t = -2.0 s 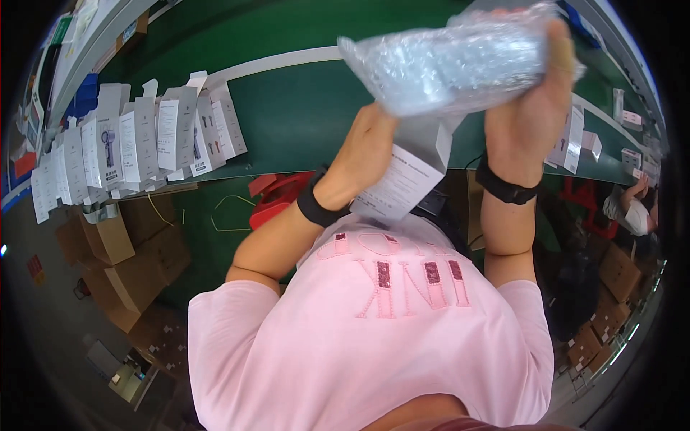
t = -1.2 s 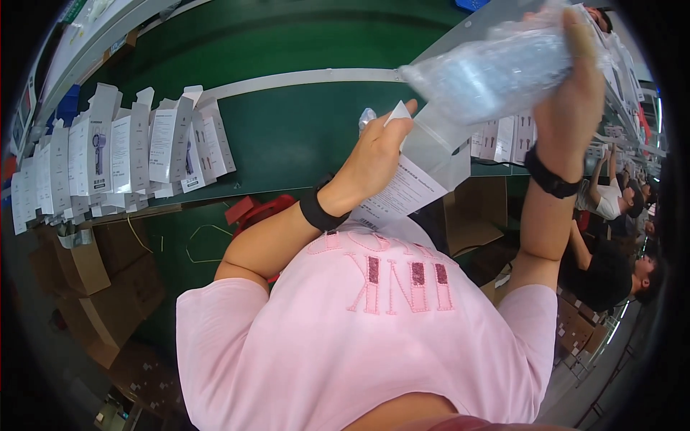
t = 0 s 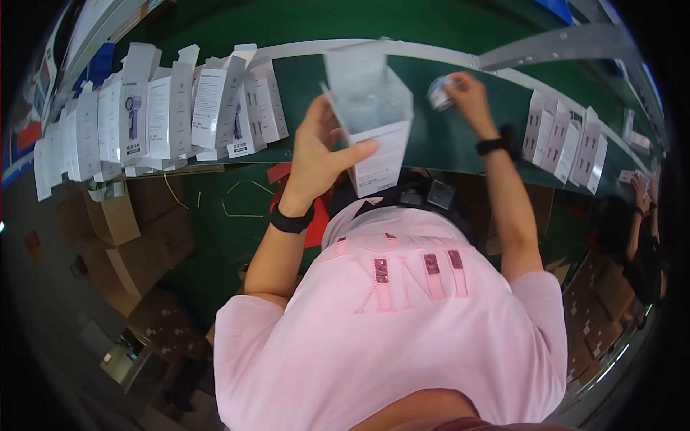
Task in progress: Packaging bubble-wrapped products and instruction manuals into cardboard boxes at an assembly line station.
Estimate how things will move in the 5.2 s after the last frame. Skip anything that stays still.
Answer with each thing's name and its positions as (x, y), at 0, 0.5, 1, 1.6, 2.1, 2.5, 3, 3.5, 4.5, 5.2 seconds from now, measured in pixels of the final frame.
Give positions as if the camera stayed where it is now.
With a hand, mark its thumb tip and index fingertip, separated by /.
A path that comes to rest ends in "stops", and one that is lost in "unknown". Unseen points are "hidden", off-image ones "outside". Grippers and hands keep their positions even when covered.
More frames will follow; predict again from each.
white product box: (375, 135) (457, 190) (470, 203) (484, 214) (546, 234) (553, 233) (545, 227) (561, 201) (603, 170) (610, 165)
left hand: (376, 147)/(350, 94) (462, 193)/(460, 115) (462, 194)/(459, 119) (487, 206)/(501, 152) (538, 234)/(551, 184) (544, 238)/(555, 191) (543, 229)/(546, 197) (554, 190)/(560, 172) (539, 170)/(534, 146) (552, 149)/(540, 146)
right hand: (445, 83)/(449, 77) (484, 185)/(487, 181) (496, 171)/(492, 104) (517, 203)/(515, 176) (559, 229)/(568, 201) (565, 234)/(567, 228) (561, 217)/(558, 214) (547, 222)/(578, 182) (607, 168)/(615, 170) (538, 164)/(560, 158)

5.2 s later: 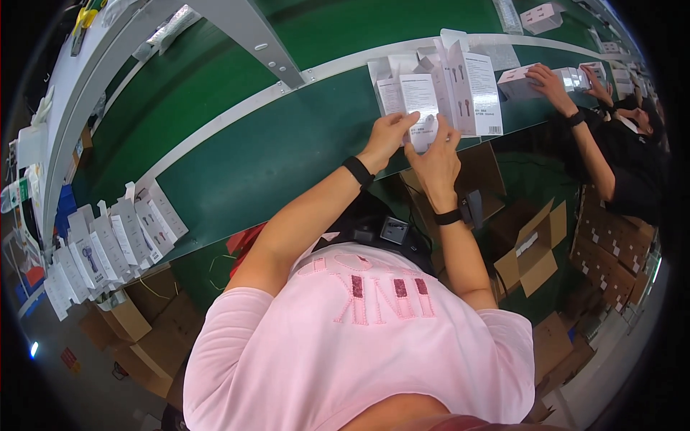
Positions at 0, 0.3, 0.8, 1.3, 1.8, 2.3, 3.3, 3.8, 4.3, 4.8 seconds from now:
white product box: (420, 108) (388, 112) (263, 168) (242, 195) (234, 199) stops
white product box: (389, 95) (389, 95) (389, 95) (399, 106) (338, 128) (339, 136) (363, 158) (371, 156) (379, 155) (352, 153)
left hand: (417, 116)/(412, 118) (386, 151)/(365, 114) (247, 172)/(253, 165) (217, 183)/(235, 190) (215, 195)/(228, 196) (222, 195)/(221, 191) (322, 138)/(319, 137) (317, 122)/(339, 132) (330, 119)/(346, 133) (318, 114)/(319, 122)
right hand: (410, 144)/(440, 118) (382, 178)/(422, 137) (373, 152)/(407, 121) (397, 133)/(425, 122) (353, 153)/(370, 122) (361, 163)/(364, 128) (345, 118)/(348, 117) (360, 102)/(363, 107) (371, 103)/(372, 103) (389, 86)/(405, 70)

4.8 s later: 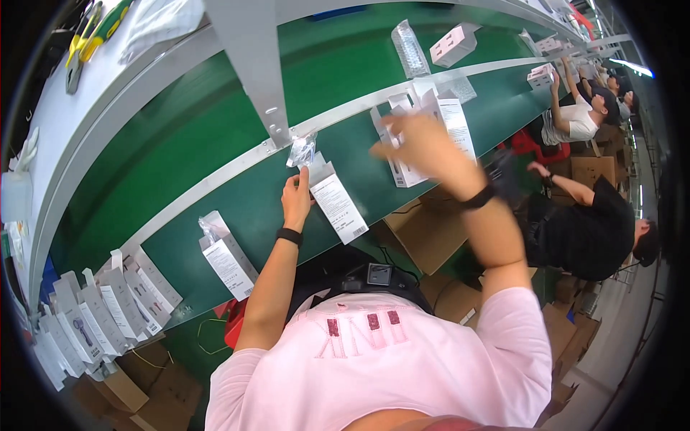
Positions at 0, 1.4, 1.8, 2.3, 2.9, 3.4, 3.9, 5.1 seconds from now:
white product box: (229, 264) (229, 264) (229, 264) (229, 264) (229, 264) (229, 264) hidden (256, 259)
white product box: (337, 205) (291, 209) stops
bubble-wrapped fan: (410, 50) (455, 81) (383, 197) (287, 229) (169, 140) (202, 33) hidden hidden
bubble-wrapped blue fan: hidden hidden (135, 247) (135, 247) (123, 251) (137, 236) (120, 295) (261, 219)
small plastic accessory bag: (209, 229) (209, 229) (209, 229) (209, 229) (209, 229) (209, 229) hidden (234, 225)
left hand: (304, 170)/(303, 178) (422, 141)/(408, 55) (367, 237)/(349, 180) (284, 283)/(240, 230) (159, 233)/(133, 244) (166, 238)/(147, 239) (163, 315)/(156, 275) (223, 236)/(232, 236)
right hand: (380, 141)/(391, 124) (474, 56)/(472, 65) (424, 243)/(428, 181) (298, 282)/(248, 282) (174, 133)/(181, 134) (211, 37)/(211, 39) (130, 267)/(111, 264) (232, 201)/(244, 198)

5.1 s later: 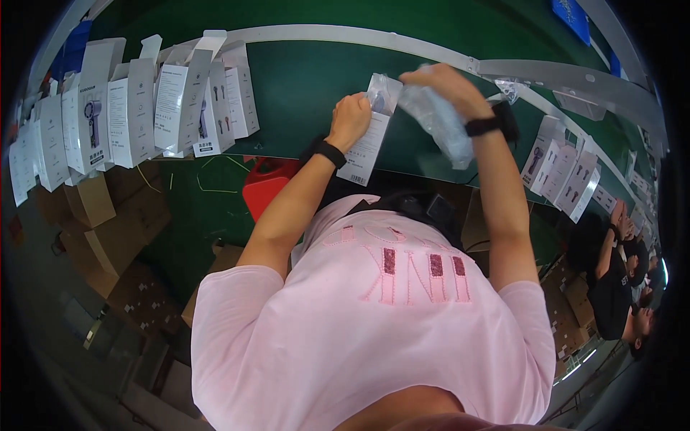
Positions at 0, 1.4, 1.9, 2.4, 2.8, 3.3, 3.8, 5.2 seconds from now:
white product box: (365, 140) (399, 193) (416, 203) (323, 155) (381, 189) (385, 206) (397, 220) (581, 196)
bubble-wrapped blue fan: (440, 121) (464, 128) (415, 185) (291, 117) hidden hidden hidden hidden
small plastic accessory bag: (381, 97) (379, 77) (379, 77) (397, 65) (414, 108) hidden hidden hidden
bubble-wrapped blue fan: hidden (289, 48) (289, 48) (289, 48) (289, 48) (289, 48) (289, 48) (350, 62)
left hand: (362, 98)/(363, 104) (392, 144)/(403, 151) (391, 159)/(411, 146) (247, 118)/(287, 97) (329, 117)/(395, 113) (379, 206)/(369, 123) (392, 228)/(409, 180) (356, 66)/(332, 42)
right hand: (413, 79)/(420, 85) (534, 23)/(511, 15) (438, 218)/(432, 193) (389, 68)/(389, 53) (396, 128)/(401, 100) (429, 150)/(431, 121) (434, 206)/(413, 167) (581, 198)/(591, 202)

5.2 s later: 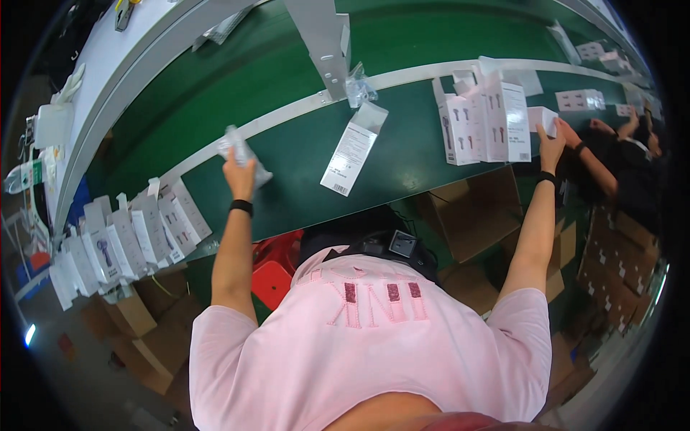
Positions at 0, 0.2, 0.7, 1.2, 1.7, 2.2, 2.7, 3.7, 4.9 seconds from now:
small plastic accessory bag: (360, 86) (360, 86) (357, 83) (391, 96) (381, 98) (392, 99) (383, 102) (287, 292) (352, 303)
bubble-wrapped blue fan: (245, 157) (266, 178) (266, 178) (266, 178) (266, 178) (266, 178) (257, 161) (260, 199) (347, 220)
white product box: hidden hidden (315, 63) (236, 132) (225, 178) (285, 162) stops
left hand: (253, 157)/(231, 148) (270, 133)/(227, 118) (312, 71)/(313, 45) (257, 158)/(223, 120) (240, 182)/(229, 159) (292, 156)/(249, 145) (279, 170)/(253, 167) (285, 232)/(276, 192) (336, 244)/(329, 188)
right hand: (543, 123)/(558, 118) (543, 117)/(547, 110) (352, 89)/(362, 70) (393, 94)/(397, 88) (385, 105)/(386, 101) (395, 106)/(389, 99) (384, 110)/(383, 106) (287, 274)/(258, 244) (367, 327)/(420, 142)

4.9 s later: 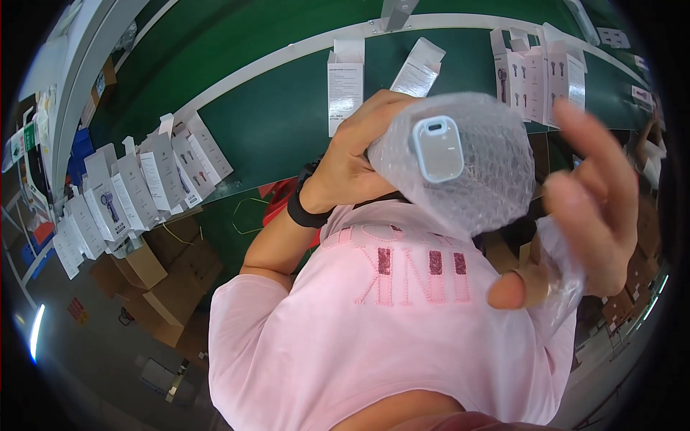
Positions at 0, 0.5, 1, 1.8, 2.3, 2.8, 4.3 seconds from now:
white product box: (417, 71) (417, 71) (442, 135) (411, 194) (394, 209) (393, 216) (478, 231)
small plastic accessory bag: (558, 275) (517, 153) (531, 78) (547, 192) (433, 169) hidden hidden
bubble-wrapped blue fan: (453, 159) (480, 149) (499, 45) (428, 196) hidden hidden hidden
left hand: (427, 186)/(437, 117) (457, 111)/(447, 113) (445, 75)/(455, 82) (424, 126)/(449, 157) (395, 131)/(438, 163) (420, 159)/(448, 162) (497, 226)/(516, 182)
right hand: (529, 301)/(622, 113) (508, 114)/(497, 102) (541, 38)/(528, 41) (530, 127)/(507, 103) (445, 179)/(428, 149) (400, 234)/(409, 202) (509, 231)/(516, 198)

